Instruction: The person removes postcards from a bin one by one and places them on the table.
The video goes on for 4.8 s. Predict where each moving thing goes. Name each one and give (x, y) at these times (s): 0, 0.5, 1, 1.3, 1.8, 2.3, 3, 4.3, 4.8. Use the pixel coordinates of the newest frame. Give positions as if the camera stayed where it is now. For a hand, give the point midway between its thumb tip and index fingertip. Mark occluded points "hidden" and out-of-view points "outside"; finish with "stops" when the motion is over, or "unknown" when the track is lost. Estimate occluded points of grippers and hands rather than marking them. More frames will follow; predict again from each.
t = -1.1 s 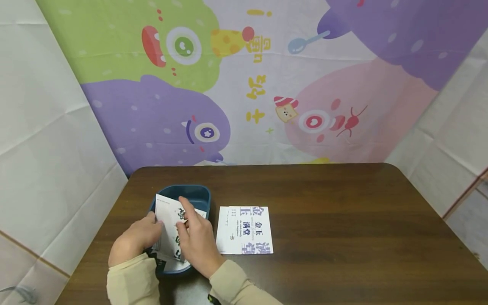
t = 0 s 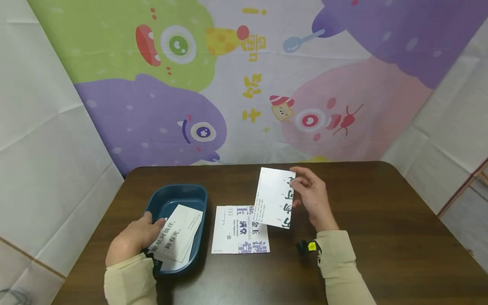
postcard with green brush calligraphy: (274, 197) (263, 216) (260, 224) stops
right hand: (285, 175) (269, 190) (265, 199) (265, 201) stops

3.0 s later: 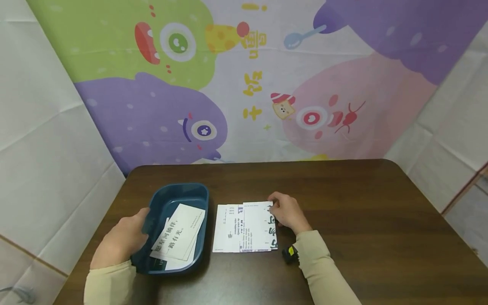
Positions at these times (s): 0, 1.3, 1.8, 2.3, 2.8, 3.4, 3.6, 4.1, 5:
left hand: (149, 218) (154, 212) (156, 210) (158, 208) (158, 213) (156, 216) (156, 219) stops

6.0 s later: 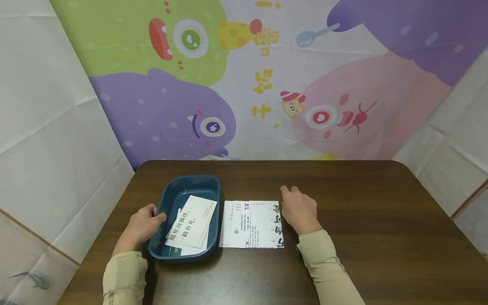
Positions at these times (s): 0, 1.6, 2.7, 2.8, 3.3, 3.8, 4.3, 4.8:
right hand: (280, 196) (244, 207) (235, 211) (235, 211) (235, 212) (233, 212) (203, 204) (192, 215)

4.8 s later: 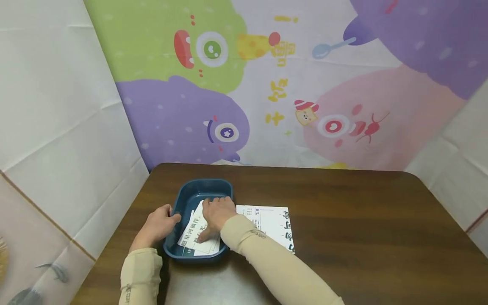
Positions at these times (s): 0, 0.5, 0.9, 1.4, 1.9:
white postcard reading 愿星河徜徉，一路有光: (200, 225) (199, 226) (201, 230) (196, 231) (251, 193)
right hand: (204, 216) (202, 203) (202, 206) (196, 207) (262, 177)

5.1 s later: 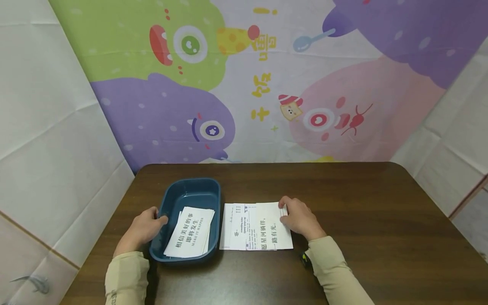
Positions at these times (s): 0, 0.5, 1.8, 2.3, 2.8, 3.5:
right hand: (277, 209) (277, 210) (276, 211) (276, 212) (275, 212) (255, 201)

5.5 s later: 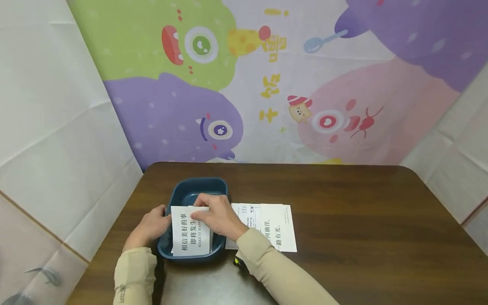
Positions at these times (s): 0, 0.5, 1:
white postcard reading 相信美好的事即将发生: (191, 230) (187, 233) (197, 214)
right hand: (193, 210) (190, 212) (205, 195)

